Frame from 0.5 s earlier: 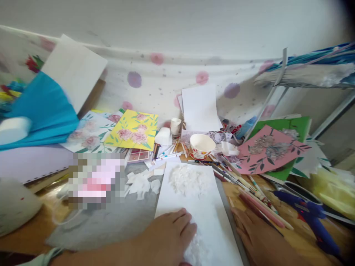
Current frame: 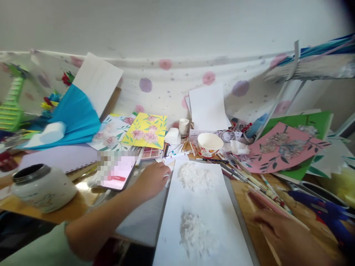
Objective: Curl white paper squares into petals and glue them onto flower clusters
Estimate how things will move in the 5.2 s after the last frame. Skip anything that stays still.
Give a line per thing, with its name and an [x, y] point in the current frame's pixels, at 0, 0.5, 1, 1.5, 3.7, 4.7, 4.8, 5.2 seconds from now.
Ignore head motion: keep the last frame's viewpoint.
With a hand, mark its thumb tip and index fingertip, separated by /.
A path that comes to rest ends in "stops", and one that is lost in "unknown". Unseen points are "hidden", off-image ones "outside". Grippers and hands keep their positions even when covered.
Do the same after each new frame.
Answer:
flat wooden craft stick: [266, 235] [272, 188] [234, 169] [229, 169] hidden [222, 167] [225, 166] [225, 161]
small white paper square: [168, 175] [179, 164] [213, 173] [214, 176] hidden hidden hidden hidden
small white paper square: hidden hidden hidden hidden [166, 173] [206, 174] [208, 175] [207, 184]
left hand: [168, 177]/[171, 178] [181, 168]/[179, 169] [210, 174]/[212, 176] [209, 178]/[210, 179] [167, 177]/[169, 178] [205, 177]/[204, 176] [205, 176]/[204, 178] [202, 182]/[203, 187]
right hand: [258, 219]/[253, 223] [258, 189]/[254, 197] [221, 172]/[223, 172] [220, 175]/[218, 172] unknown

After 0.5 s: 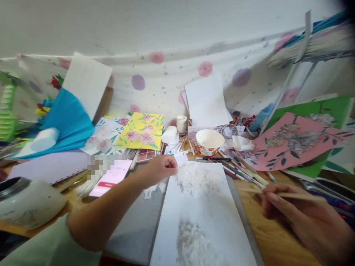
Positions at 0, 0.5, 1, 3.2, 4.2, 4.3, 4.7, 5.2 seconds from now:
flat wooden craft stick: [284, 195] [237, 171] [230, 171] hidden [221, 169] [225, 169] [225, 162] [225, 175]
small white paper square: [174, 167] [213, 176] [214, 178] hidden hidden hidden hidden hidden
small white paper square: hidden hidden hidden [161, 177] [204, 177] [207, 178] [207, 188] [206, 186]
left hand: [176, 171]/[174, 173] [209, 177]/[212, 179] [209, 180]/[210, 181] [162, 181]/[165, 183] [203, 181]/[203, 179] [204, 180]/[203, 181] [201, 186]/[202, 191] [201, 185]/[201, 188]
right hand: [266, 194]/[261, 203] [221, 174]/[224, 174] [221, 177]/[219, 174] unknown

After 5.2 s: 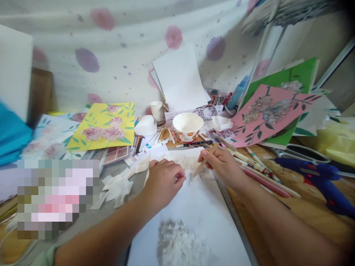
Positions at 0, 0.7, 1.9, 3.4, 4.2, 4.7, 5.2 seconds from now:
flat wooden craft stick: [204, 163] [205, 157] [204, 159] [206, 157] [210, 159] [215, 158] [221, 163]
small white paper square: [187, 177] [193, 179] [193, 181] [198, 185] [195, 185] hidden hidden
left hand: [182, 177]/[182, 180] [191, 179]/[189, 183] [188, 177]/[189, 182] [193, 179]/[194, 181] [185, 169]/[191, 174] [178, 184]/[187, 190] [179, 191]/[184, 198]
right hand: [200, 150]/[199, 163] [203, 145]/[199, 158] [200, 148]/[198, 162] [195, 151]/[198, 163] [207, 146]/[204, 161] [208, 144]/[207, 156] [219, 147]/[218, 163]

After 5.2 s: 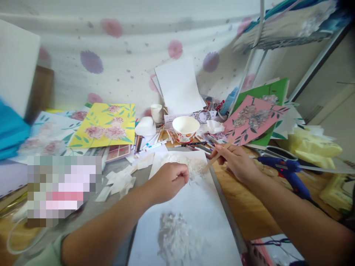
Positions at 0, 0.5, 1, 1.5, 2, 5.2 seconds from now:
flat wooden craft stick: [215, 158] [213, 180] [232, 169] [240, 222] outside hidden
left hand: [181, 181]/[185, 187] [189, 169]/[189, 182] [198, 196]/[201, 197] [178, 227]/[189, 203] outside [60, 258]/[79, 248]
right hand: [214, 145]/[212, 159] [211, 177]/[207, 183] [231, 167]/[224, 169] [244, 213]/[234, 224] outside unknown

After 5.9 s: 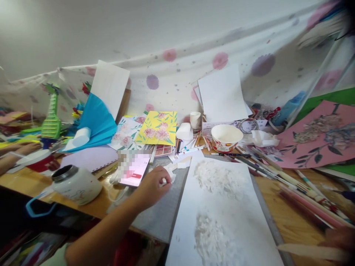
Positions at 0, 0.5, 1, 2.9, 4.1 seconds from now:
flat wooden craft stick: hidden [259, 205] [335, 227] [245, 223] hidden
small white paper square: [166, 180] [230, 208] [284, 222] [229, 198] [222, 189]
left hand: [168, 185]/[169, 187] [219, 210]/[214, 206] [202, 184]/[206, 192] [222, 194]/[223, 201] [209, 173]/[215, 179]

